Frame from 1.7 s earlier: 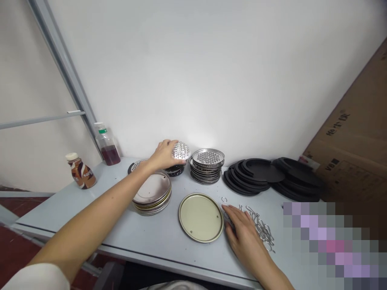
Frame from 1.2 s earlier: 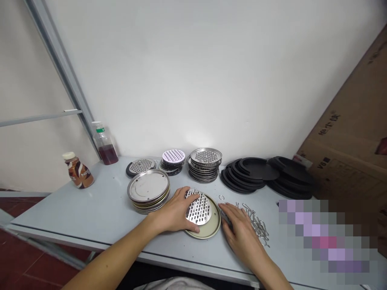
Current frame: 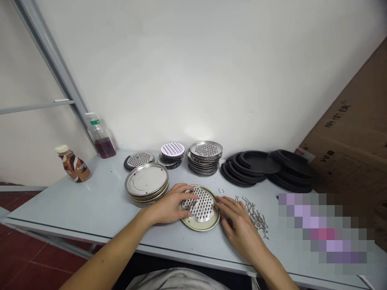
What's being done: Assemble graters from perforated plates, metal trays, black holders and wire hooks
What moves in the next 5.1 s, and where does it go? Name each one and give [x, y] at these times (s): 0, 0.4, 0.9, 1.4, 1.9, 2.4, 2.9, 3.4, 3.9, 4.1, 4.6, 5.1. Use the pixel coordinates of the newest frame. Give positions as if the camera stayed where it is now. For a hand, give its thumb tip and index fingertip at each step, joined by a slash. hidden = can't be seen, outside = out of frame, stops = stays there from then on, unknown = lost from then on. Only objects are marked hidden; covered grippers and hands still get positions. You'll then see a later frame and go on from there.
rimmed perforated metal lid: [206, 149] [206, 149] [206, 149] [206, 149] [206, 149] [206, 149] [206, 149] [205, 149] [204, 140] [213, 147] [200, 207] [198, 209]
left hand: [191, 217]/[201, 199] [193, 219]/[199, 204] [194, 217]/[200, 207] [193, 217]/[198, 208] [192, 219]/[197, 210] [195, 221]/[200, 201] [189, 231]/[189, 199] [188, 236]/[185, 198] [188, 238]/[184, 213] [188, 239]/[184, 206] [189, 235]/[177, 187] [187, 232]/[182, 193]
right hand: [225, 217]/[213, 205] [226, 218]/[211, 205] [226, 217]/[211, 210] [220, 230]/[209, 203] [205, 234]/[209, 197] unknown

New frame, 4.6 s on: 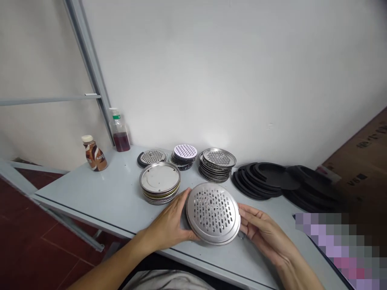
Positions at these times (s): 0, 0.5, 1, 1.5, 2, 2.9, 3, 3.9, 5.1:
rimmed perforated metal lid: [213, 213] [210, 214] [209, 214] [209, 213] [209, 212] [208, 214] [207, 214] [208, 214] [198, 224]
black plastic holder: [317, 181] [317, 181] [317, 181] [317, 181] [317, 181] [317, 181] [317, 181] [317, 181] [323, 162]
left hand: [198, 239]/[190, 189] [196, 236]/[193, 195] [196, 233]/[194, 195] [193, 237]/[194, 196] [195, 234]/[194, 196] [200, 241]/[207, 210] [199, 242]/[206, 210] unknown
right hand: [238, 209]/[230, 205] [231, 212]/[228, 204] [222, 221]/[224, 203] [216, 241]/[222, 203] [215, 240]/[221, 204] [212, 243]/[215, 206] [212, 243]/[215, 206] [213, 243]/[216, 205] [309, 159]/[305, 161]

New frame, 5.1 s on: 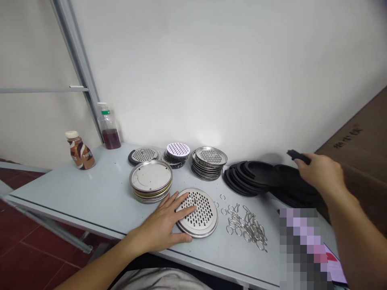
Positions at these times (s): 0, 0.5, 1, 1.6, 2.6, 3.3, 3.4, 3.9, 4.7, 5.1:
black plastic holder: [305, 160] [210, 217] [205, 209] [202, 206] [237, 228] [210, 221] [209, 221] [207, 221] stops
left hand: [189, 241]/[196, 207] [189, 240]/[189, 193] [185, 236]/[188, 194] [185, 232]/[180, 186] [187, 228]/[188, 197] [187, 218]/[189, 199] [186, 217]/[188, 199] [189, 248]/[193, 203] [189, 246]/[192, 200] [188, 247]/[193, 200]
right hand: [294, 158]/[290, 159] [236, 236]/[223, 228] [228, 205]/[224, 195] [211, 228]/[213, 218] [246, 254]/[252, 235] [220, 247]/[221, 205] [218, 247]/[222, 204] [212, 252]/[216, 207] [212, 250]/[218, 207] unknown

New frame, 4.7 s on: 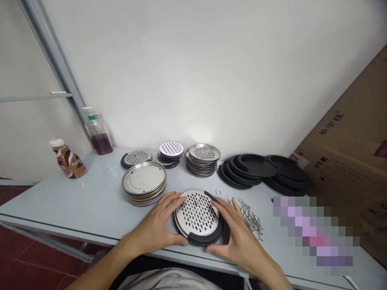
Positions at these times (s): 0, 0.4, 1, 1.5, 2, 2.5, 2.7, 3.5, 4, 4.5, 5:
gold-rimmed metal tray: hidden hidden hidden [189, 196] [200, 188] hidden hidden hidden hidden hidden hidden
rimmed perforated metal lid: [197, 213] [198, 213] [195, 212] [194, 193] hidden hidden hidden hidden hidden hidden hidden
black plastic holder: [200, 219] [201, 218] [198, 217] [200, 197] [201, 193] [195, 212] [194, 215] stops
left hand: [186, 245]/[187, 199] [185, 246]/[188, 199] [182, 241]/[185, 198] [178, 220]/[169, 182] [182, 227]/[176, 184] [180, 238]/[183, 194] [175, 236]/[186, 202] [171, 210]/[183, 201] [172, 210]/[184, 202] [170, 210]/[183, 201] [219, 206]/[222, 201]

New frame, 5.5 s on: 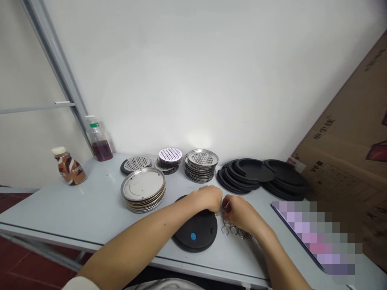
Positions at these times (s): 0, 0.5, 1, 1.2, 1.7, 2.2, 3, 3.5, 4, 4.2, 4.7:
wire hook: [224, 207] [222, 207] [222, 203] [216, 201] [203, 203] [196, 207] [191, 215] [188, 213] [191, 202] stops
wire hook: hidden hidden hidden [209, 202] [188, 209] [184, 210] [187, 215] [185, 214] [180, 211] [181, 208] [183, 211]
left hand: [216, 217]/[218, 209] [217, 215]/[216, 206] [218, 209]/[219, 206] [208, 204]/[204, 204] [188, 214]/[189, 214] [184, 216]/[189, 216] [186, 216]/[192, 215] [183, 213]/[188, 213] [179, 210]/[179, 210] [180, 210]/[182, 208] [181, 211]/[187, 209]
right hand: [229, 215]/[224, 209] [227, 214]/[224, 208] [224, 205]/[224, 208] [222, 205]/[220, 206] [206, 204]/[200, 200] [198, 208]/[196, 203] [190, 213]/[187, 214] [192, 215]/[183, 210] [196, 206]/[189, 204] stops

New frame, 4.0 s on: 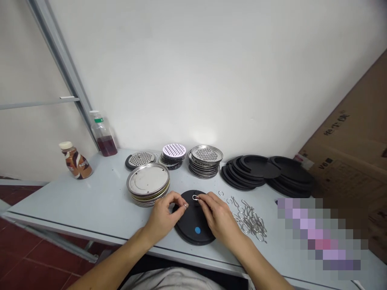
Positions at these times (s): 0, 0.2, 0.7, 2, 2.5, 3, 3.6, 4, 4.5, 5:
wire hook: [186, 205] [186, 203] [188, 206] [194, 201] [194, 202] [194, 202] [194, 201] [194, 202] [196, 203] [196, 205]
left hand: [184, 205]/[184, 205] [185, 204]/[188, 203] [186, 206]/[192, 204] [192, 200]/[195, 200] [192, 200]/[196, 202] [192, 200]/[196, 201] [193, 200]/[196, 202] [193, 202]/[197, 205] [193, 203]/[198, 200] [195, 206]/[200, 198]
right hand: [201, 201]/[194, 199] [201, 201]/[194, 200] [200, 202]/[193, 200] [202, 202]/[195, 200] [200, 205]/[194, 204] [200, 206]/[197, 209] [200, 205]/[192, 204] [199, 207]/[193, 212] [201, 204]/[194, 205] [203, 204]/[196, 209]

